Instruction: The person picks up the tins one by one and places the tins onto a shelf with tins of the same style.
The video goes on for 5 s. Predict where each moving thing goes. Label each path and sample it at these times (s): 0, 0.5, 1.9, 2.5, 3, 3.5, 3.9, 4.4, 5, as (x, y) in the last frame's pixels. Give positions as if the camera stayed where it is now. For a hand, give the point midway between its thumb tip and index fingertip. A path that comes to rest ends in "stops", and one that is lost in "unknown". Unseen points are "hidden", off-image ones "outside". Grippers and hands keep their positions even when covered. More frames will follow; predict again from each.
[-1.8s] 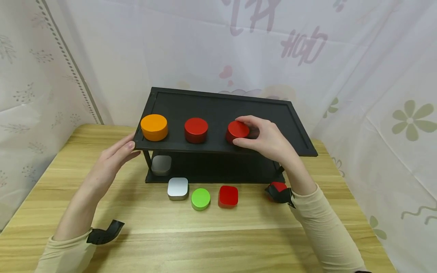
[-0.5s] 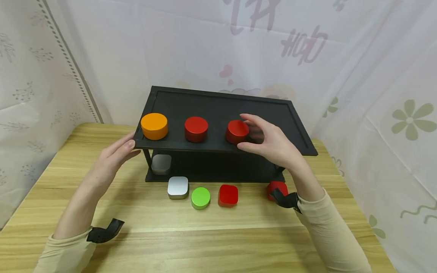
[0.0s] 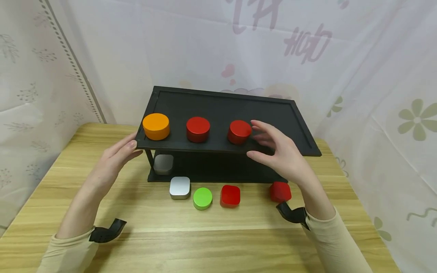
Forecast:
right hand: (245, 139) (254, 145) (230, 170) (220, 176) (209, 182) (201, 186) (195, 190) (194, 193) (193, 196)

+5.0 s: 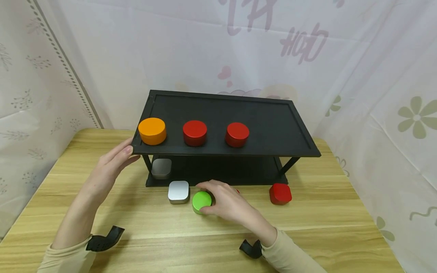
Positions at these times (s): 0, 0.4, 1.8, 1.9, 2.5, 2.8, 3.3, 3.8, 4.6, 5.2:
green round tin: (201, 202) (202, 202) (203, 199) (203, 199) (207, 196) (208, 196) (210, 195) (213, 192) (228, 182) (243, 176)
right hand: (192, 201) (193, 202) (194, 201) (195, 201) (199, 199) (200, 198) (201, 197) (204, 194) (219, 184) (234, 177)

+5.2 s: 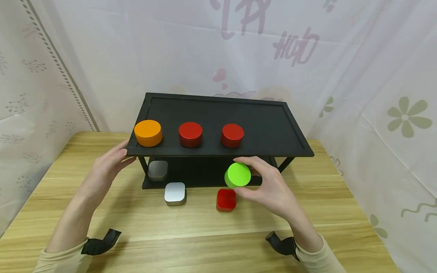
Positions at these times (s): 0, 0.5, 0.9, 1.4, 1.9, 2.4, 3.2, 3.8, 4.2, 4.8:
green round tin: (238, 175) (246, 169) (253, 163) (263, 153) (268, 146) (270, 141) (270, 136) stops
right hand: (229, 177) (239, 170) (247, 163) (257, 153) (262, 146) (263, 140) (264, 135) stops

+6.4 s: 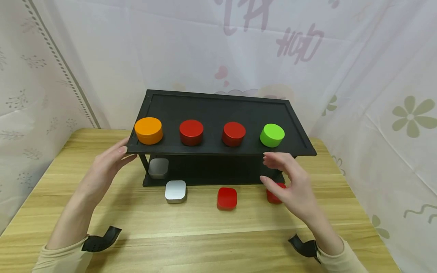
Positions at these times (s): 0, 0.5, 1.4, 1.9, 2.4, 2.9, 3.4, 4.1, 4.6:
right hand: (258, 169) (238, 180) (204, 191) (191, 194) (180, 194) (174, 190) stops

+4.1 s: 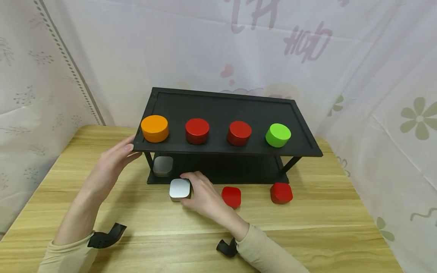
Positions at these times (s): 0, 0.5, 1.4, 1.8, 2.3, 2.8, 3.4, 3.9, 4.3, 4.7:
silver square tin: (180, 190) (180, 189) (181, 189) (184, 184) (189, 177) (193, 170) (195, 168) stops
right hand: (175, 189) (176, 190) (177, 189) (180, 184) (185, 178) (189, 170) (192, 167) stops

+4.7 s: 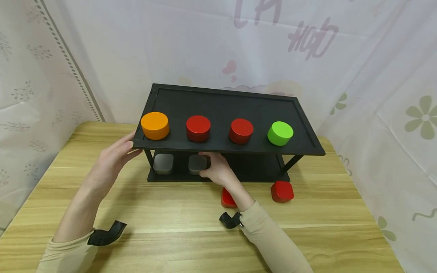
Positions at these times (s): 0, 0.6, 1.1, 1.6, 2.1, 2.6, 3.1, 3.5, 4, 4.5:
right hand: (194, 164) (192, 164) (191, 163) (192, 163) (202, 163) (211, 163) (217, 166) (220, 170) (223, 178) (222, 186)

